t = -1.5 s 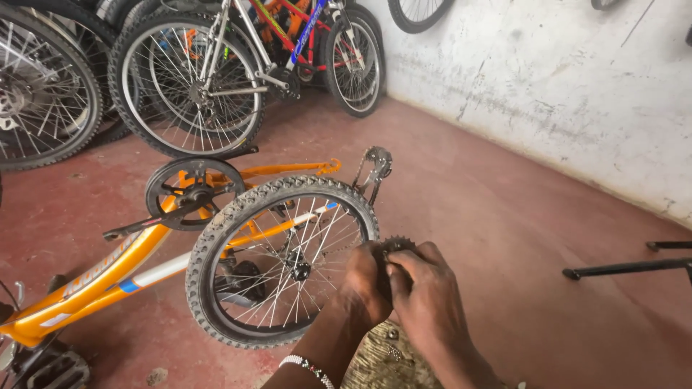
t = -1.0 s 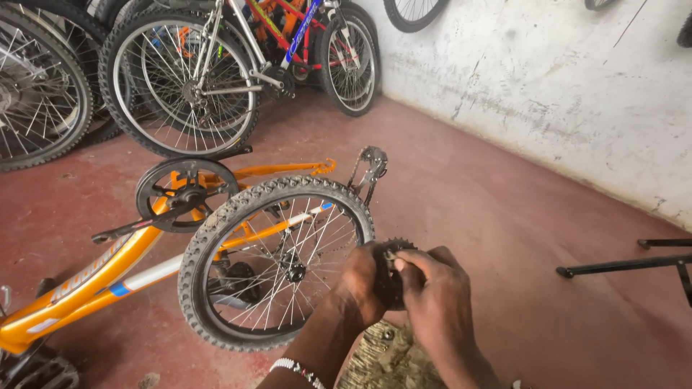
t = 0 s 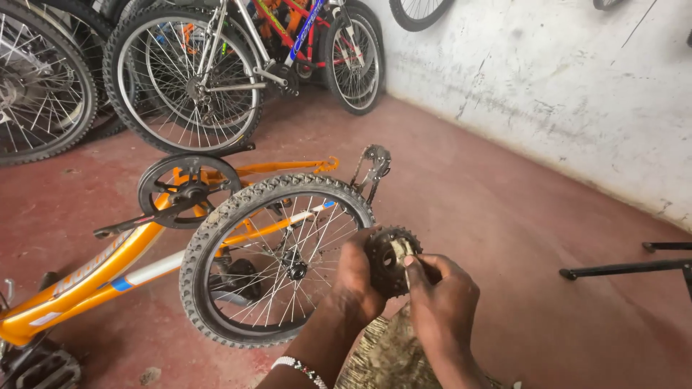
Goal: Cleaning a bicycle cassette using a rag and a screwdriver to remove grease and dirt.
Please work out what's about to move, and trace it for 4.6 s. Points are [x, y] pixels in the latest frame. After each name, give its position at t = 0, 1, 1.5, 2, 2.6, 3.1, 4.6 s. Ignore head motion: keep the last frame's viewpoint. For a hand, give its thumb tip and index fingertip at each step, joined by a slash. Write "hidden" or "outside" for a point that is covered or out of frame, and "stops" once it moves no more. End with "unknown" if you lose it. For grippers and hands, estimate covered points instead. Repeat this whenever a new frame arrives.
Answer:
dark metal bicycle cassette: [391, 260] [404, 281] [414, 294] [397, 293] [416, 293] [393, 270] [387, 253]
dirty beige rag: [404, 265] [413, 253] [439, 267] [434, 283] [428, 317] [404, 308] [414, 264]
left hand: [375, 229]/[398, 233] [384, 248]/[412, 259] [399, 256]/[413, 269] [395, 260]/[407, 276] [409, 260]/[426, 277] [382, 244]/[405, 250] [368, 233]/[390, 234]
right hand: [411, 267]/[415, 264] [413, 262]/[420, 237] [453, 246]/[440, 255] [447, 237]/[445, 221] [463, 255]/[440, 269] [419, 255]/[398, 252] [399, 295]/[394, 269]

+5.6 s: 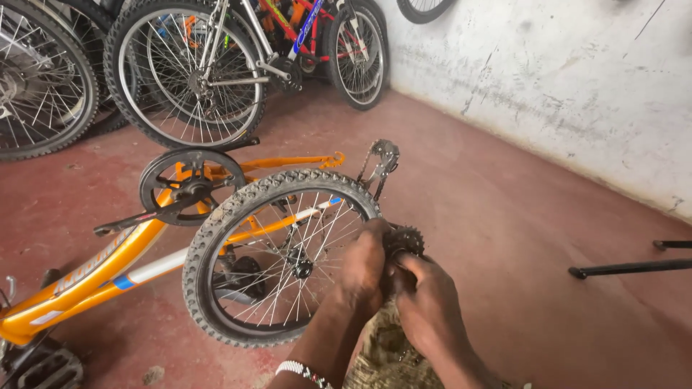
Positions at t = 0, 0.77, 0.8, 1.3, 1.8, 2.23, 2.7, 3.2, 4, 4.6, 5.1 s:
dark metal bicycle cassette: [400, 251] [403, 252] [404, 252] [387, 249] [389, 252] [383, 249] [386, 248] [381, 248] [378, 266] [383, 261] [388, 274]
dirty beige rag: [394, 294] [396, 293] [395, 293] [428, 264] [389, 285] [390, 272] [385, 290] [397, 263] [395, 301] [387, 288] [416, 289]
left hand: [383, 228]/[402, 232] [389, 232]/[405, 239] [390, 232]/[405, 239] [378, 235]/[404, 238] [373, 236]/[406, 240] [368, 234]/[408, 239] [364, 229]/[400, 230] [373, 213]/[401, 229] [387, 251]/[399, 259] [386, 243]/[395, 253] [386, 239]/[399, 252]
right hand: [397, 277]/[388, 266] [398, 268]/[391, 267] [398, 266]/[393, 269] [458, 230]/[425, 227] [397, 271]/[393, 251] [406, 265]/[408, 251] [386, 282]/[381, 274] [383, 283]/[390, 249] [383, 292]/[378, 278] [382, 283]/[390, 265] [436, 254]/[425, 248]

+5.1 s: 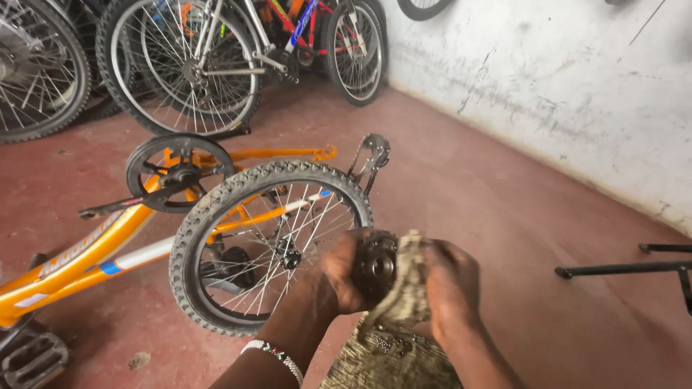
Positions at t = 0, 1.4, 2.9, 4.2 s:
dark metal bicycle cassette: [378, 268] hidden [401, 266] [425, 284]
dirty beige rag: [405, 283] [396, 293] [459, 251] [444, 279]
left hand: [378, 234]/[390, 246] [395, 256]/[412, 265] [415, 260]/[412, 244] [427, 294]/[441, 276]
right hand: [427, 250]/[417, 244] [384, 262]/[384, 253] [517, 215]/[483, 208] [459, 242]/[443, 264]

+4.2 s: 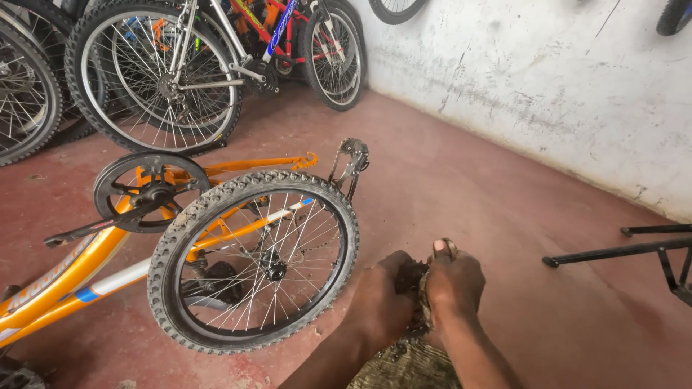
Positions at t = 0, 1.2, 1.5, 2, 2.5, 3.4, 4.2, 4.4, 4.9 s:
dark metal bicycle cassette: [411, 290] [397, 279] [402, 286] [366, 282] [383, 277] [405, 290] [388, 287] [389, 289] [403, 289]
dirty beige rag: [431, 283] [420, 267] [427, 291] [381, 268] [399, 288] [445, 303] [395, 262] [394, 258] [427, 256]
left hand: [413, 300]/[427, 280] [411, 279]/[416, 269] [407, 295]/[413, 270] [371, 279]/[372, 265] [394, 282]/[399, 266] [410, 289]/[392, 256] [391, 278]/[397, 260] [399, 285]/[410, 262] [418, 293]/[422, 275]
right hand: [444, 245]/[430, 268] [422, 230]/[420, 247] [443, 235]/[437, 244] [372, 263]/[371, 250] [394, 245]/[394, 263] [472, 251]/[454, 266] [391, 260]/[397, 235] [402, 254]/[396, 249] [444, 247]/[431, 274]

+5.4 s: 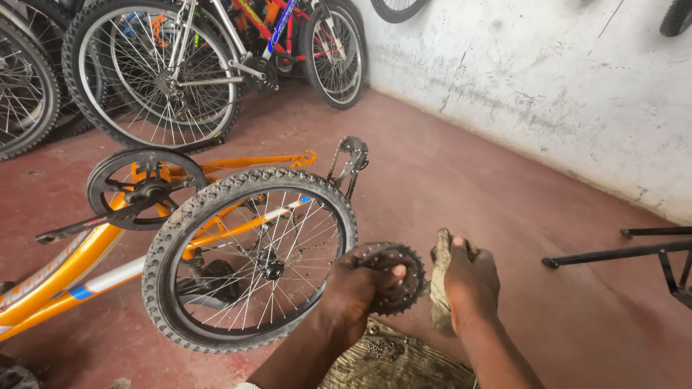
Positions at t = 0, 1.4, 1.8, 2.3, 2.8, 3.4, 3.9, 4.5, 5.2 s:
dark metal bicycle cassette: [389, 278] [379, 269] [381, 269] [387, 267] [396, 273] [389, 270] [382, 270] [396, 269] [381, 260]
dirty beige rag: [441, 281] [404, 256] [407, 249] [413, 246] [424, 264] [415, 228] [401, 257] [445, 248] [406, 274]
left hand: [397, 271]/[396, 250] [387, 274]/[399, 243] [398, 270]/[407, 251] [405, 273]/[416, 251] [411, 280]/[417, 256] [394, 264]/[390, 241] [385, 253]/[392, 246] [401, 261]/[399, 241] [381, 244]/[381, 235]
right hand: [463, 241]/[457, 255] [392, 245]/[393, 224] [396, 245]/[408, 245] [406, 243]/[410, 244] [438, 237]/[426, 250] [412, 238]/[411, 238] [408, 247]/[404, 249] [460, 252]/[445, 246] [395, 260]/[403, 216]

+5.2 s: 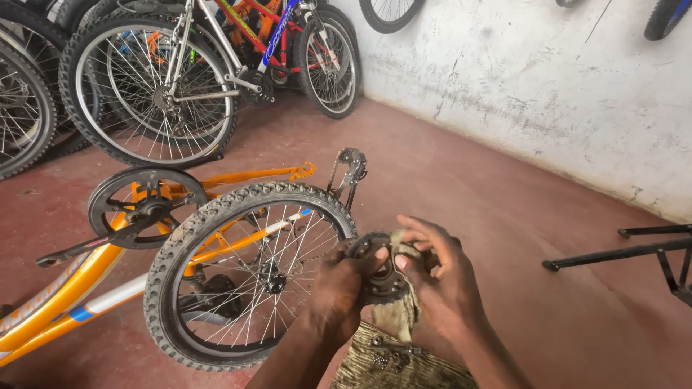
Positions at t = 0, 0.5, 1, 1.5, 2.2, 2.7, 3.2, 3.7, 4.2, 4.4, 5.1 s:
dark metal bicycle cassette: [382, 268] [390, 274] [381, 263] [385, 273] [390, 286] [381, 278] [392, 313] [385, 340] outside outside outside
dirty beige rag: [407, 281] [409, 294] [445, 295] [436, 292] [416, 267] [435, 325] [420, 343] [424, 356] outside outside outside
long screwdriver with translucent handle: hidden hidden hidden hidden hidden hidden [473, 315] [471, 322] [498, 342] [462, 330] [407, 361]
left hand: [381, 252]/[380, 243] [393, 261]/[391, 248] [379, 247]/[382, 235] [390, 265]/[391, 238] [405, 287]/[415, 270] [365, 261]/[379, 263] [378, 283]/[390, 283] [373, 306]/[387, 308] [346, 318]/[378, 362] [313, 335]/[360, 381] [307, 357]/[330, 354]
right hand: [396, 267]/[402, 223] [412, 242]/[409, 256] [444, 244]/[456, 247] [423, 246]/[432, 247] [395, 265]/[392, 257] [449, 276]/[449, 279] [423, 305]/[417, 302] [457, 332]/[499, 339] [464, 335]/[461, 336] [455, 315]/[425, 314] [412, 353]/[387, 348]

